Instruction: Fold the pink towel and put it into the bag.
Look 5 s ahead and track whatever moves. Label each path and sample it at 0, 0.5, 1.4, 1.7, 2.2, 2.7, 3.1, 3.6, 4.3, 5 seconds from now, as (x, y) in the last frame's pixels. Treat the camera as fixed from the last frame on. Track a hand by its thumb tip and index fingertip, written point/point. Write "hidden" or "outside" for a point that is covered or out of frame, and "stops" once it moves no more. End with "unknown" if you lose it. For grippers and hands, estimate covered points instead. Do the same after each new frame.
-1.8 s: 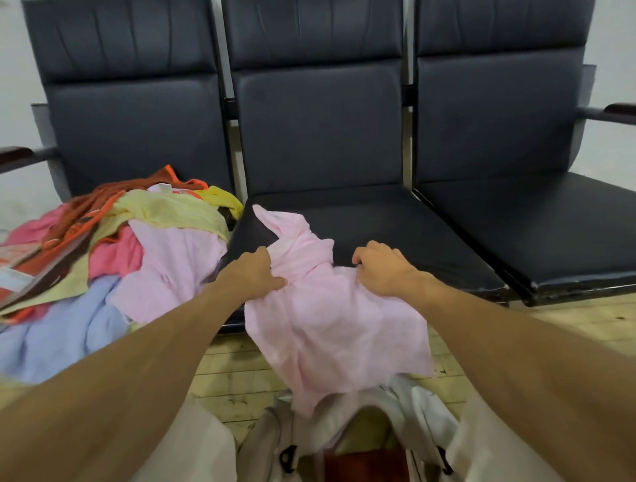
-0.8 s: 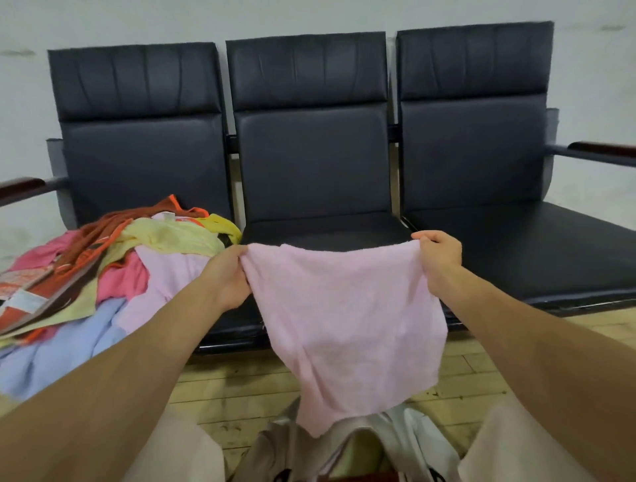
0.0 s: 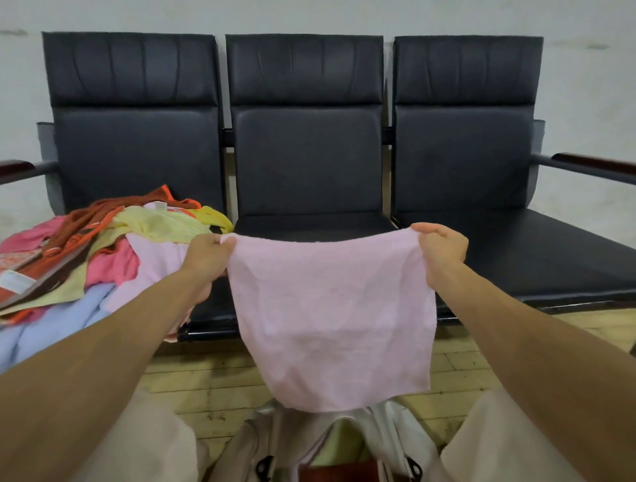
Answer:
pink towel: (334, 318) (329, 328) (315, 330) (316, 347) (328, 365) (322, 291) (320, 342) (319, 313) (325, 303) (323, 303)
left hand: (230, 236)/(232, 238) (241, 243)/(245, 231) (222, 225)/(225, 228) (257, 253)/(261, 261) (213, 219)/(219, 222) (198, 210)/(201, 220) (219, 221)/(217, 227) (210, 211)/(216, 216) (217, 205)/(221, 203) (206, 216)/(211, 218)
right hand: (424, 239)/(412, 226) (405, 242)/(391, 228) (395, 249)/(388, 255) (364, 291)/(360, 306) (403, 240)/(395, 244) (424, 213)/(418, 216) (416, 233)/(412, 235) (426, 233)/(422, 237) (434, 217)/(426, 217) (431, 215)/(423, 205)

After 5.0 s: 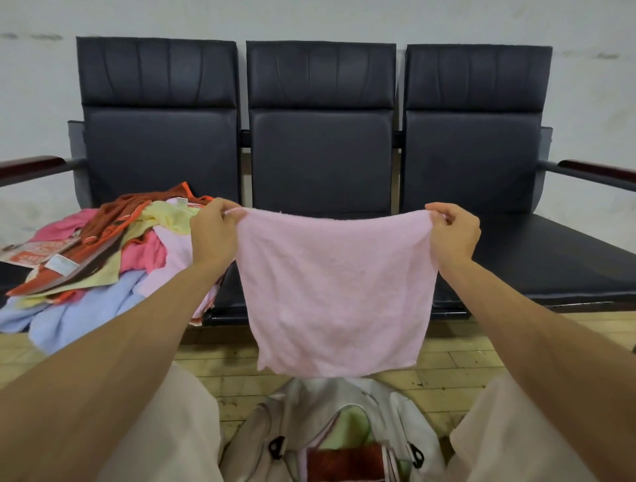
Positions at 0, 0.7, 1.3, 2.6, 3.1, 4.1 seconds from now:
pink towel: (336, 292) (333, 308) (332, 296) (326, 286) (327, 274) (331, 278)
left hand: (233, 209)/(236, 212) (240, 224)/(233, 225) (238, 206)/(241, 205) (270, 279)/(270, 276) (255, 244)/(258, 244) (264, 270)/(248, 278)
right hand: (438, 214)/(431, 205) (416, 233)/(420, 233) (411, 205)/(416, 206) (378, 276)/(372, 281) (394, 241)/(382, 242) (397, 277)/(411, 278)

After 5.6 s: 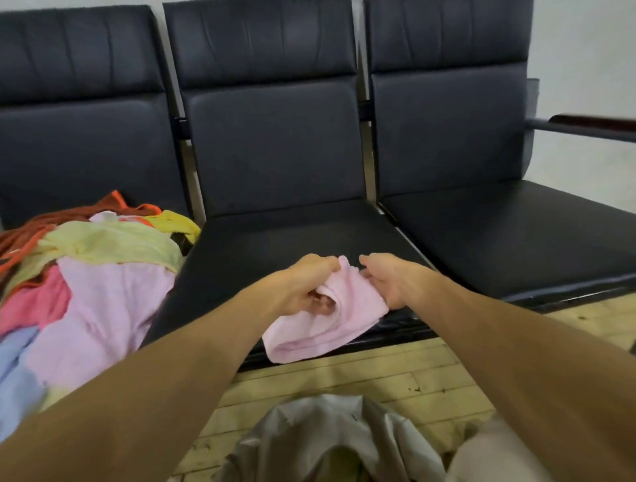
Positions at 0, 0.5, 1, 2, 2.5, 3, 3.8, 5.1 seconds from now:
pink towel: (333, 318) (293, 298) (284, 289) outside outside outside outside outside
left hand: (339, 272)/(340, 284) (251, 294)/(251, 300) (265, 287)/(281, 285) outside outside outside outside (239, 469)/(248, 449)
right hand: (361, 261)/(351, 282) (310, 252)/(311, 250) (308, 226)/(300, 225) (365, 462)/(365, 438) outside outside outside outside

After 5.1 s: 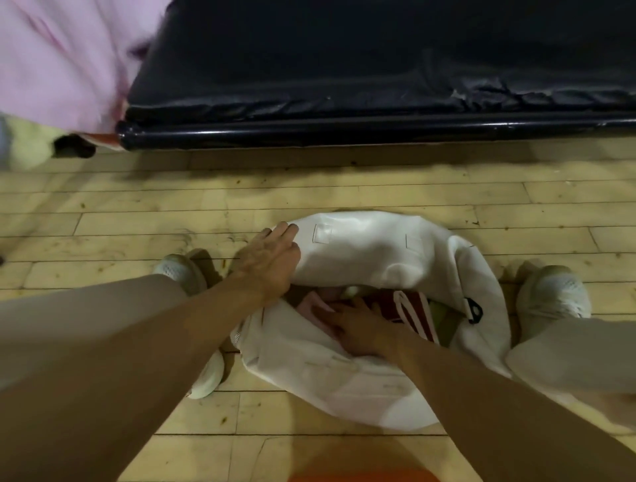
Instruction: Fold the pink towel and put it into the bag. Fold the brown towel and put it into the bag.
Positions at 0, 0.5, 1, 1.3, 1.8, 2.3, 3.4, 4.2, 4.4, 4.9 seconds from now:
pink towel: (320, 313) (331, 334) stops
brown towel with orange leaf border: outside outside outside outside outside outside (408, 9) (361, 96) (356, 97) (365, 105)
left hand: (285, 264)/(293, 248) (353, 264)/(367, 257) (280, 23)/(306, 4) outside outside outside (353, 54)/(355, 54) (222, 52)/(179, 19) (210, 51)/(177, 49) (196, 54)/(196, 61)
right hand: (333, 329)/(313, 307) (400, 273)/(381, 275) (422, 44)/(384, 44) outside outside outside (525, 5)/outside outside (419, 23)/(439, 16) (457, 18)/(481, 41)

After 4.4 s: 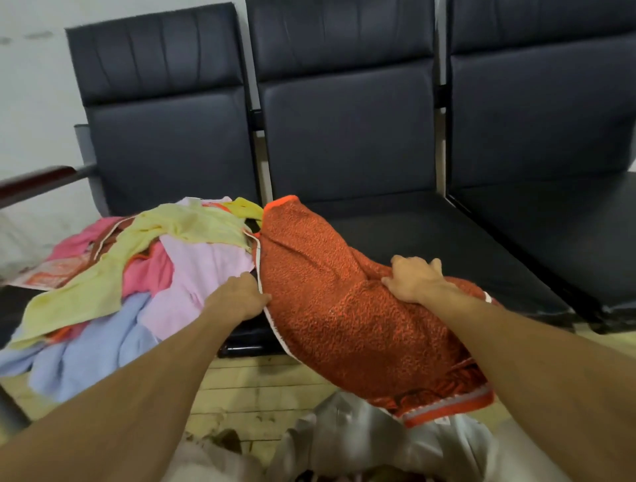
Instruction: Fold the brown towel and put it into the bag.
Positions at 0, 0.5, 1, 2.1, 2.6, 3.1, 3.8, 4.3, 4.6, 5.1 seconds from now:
brown towel with orange leaf border: (353, 316) (357, 326) (363, 336) (379, 349) (383, 330) (383, 333) (369, 332) (382, 349) (375, 349) (373, 349)
left hand: (269, 296)/(251, 295) (265, 304)/(265, 310) (270, 277)/(277, 283) (256, 236)/(275, 259) (273, 220)/(286, 221) (263, 244)/(273, 242) (259, 239)/(256, 221) (264, 249)/(271, 246) (266, 246)/(279, 257) (277, 264)/(276, 270)
right hand: (384, 275)/(396, 267) (401, 278)/(421, 282) (415, 249)/(411, 248) (467, 248)/(470, 242) (486, 218)/(481, 206) (494, 228)/(484, 229) (457, 246)/(461, 230) (496, 250)/(476, 259) (493, 232)/(475, 251) (475, 282)/(476, 261)

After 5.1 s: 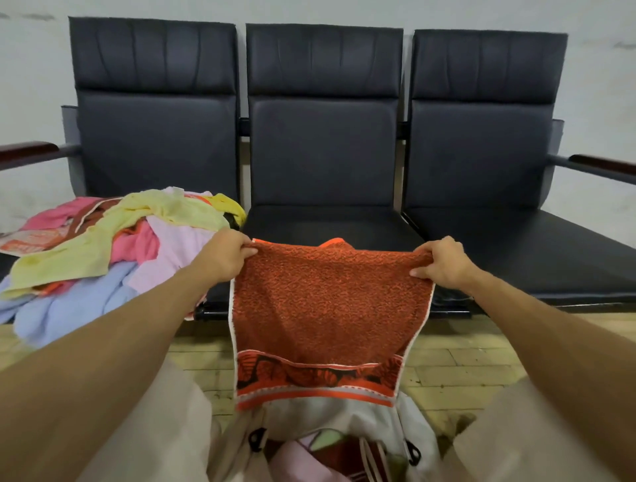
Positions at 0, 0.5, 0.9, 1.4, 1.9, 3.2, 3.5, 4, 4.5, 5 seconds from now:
brown towel with orange leaf border: (326, 320) (326, 302) (345, 330) (340, 316) (335, 286) (334, 303) (335, 299) (334, 295) (333, 271) (333, 295)
left hand: (255, 245)/(253, 251) (249, 210)/(254, 222) (291, 253)/(298, 268) (248, 189)/(259, 202) (245, 206)/(244, 224) (237, 226)/(243, 214) (251, 227)/(244, 213) (248, 213)/(245, 214) (271, 212)/(270, 213) (264, 278)/(268, 270)
right hand: (407, 273)/(410, 258) (414, 226)/(408, 233) (387, 270)/(382, 284) (444, 209)/(429, 216) (442, 211)/(437, 216) (427, 218)/(427, 212) (412, 241)/(421, 214) (417, 216)/(421, 215) (396, 207)/(391, 211) (389, 285)/(385, 279)

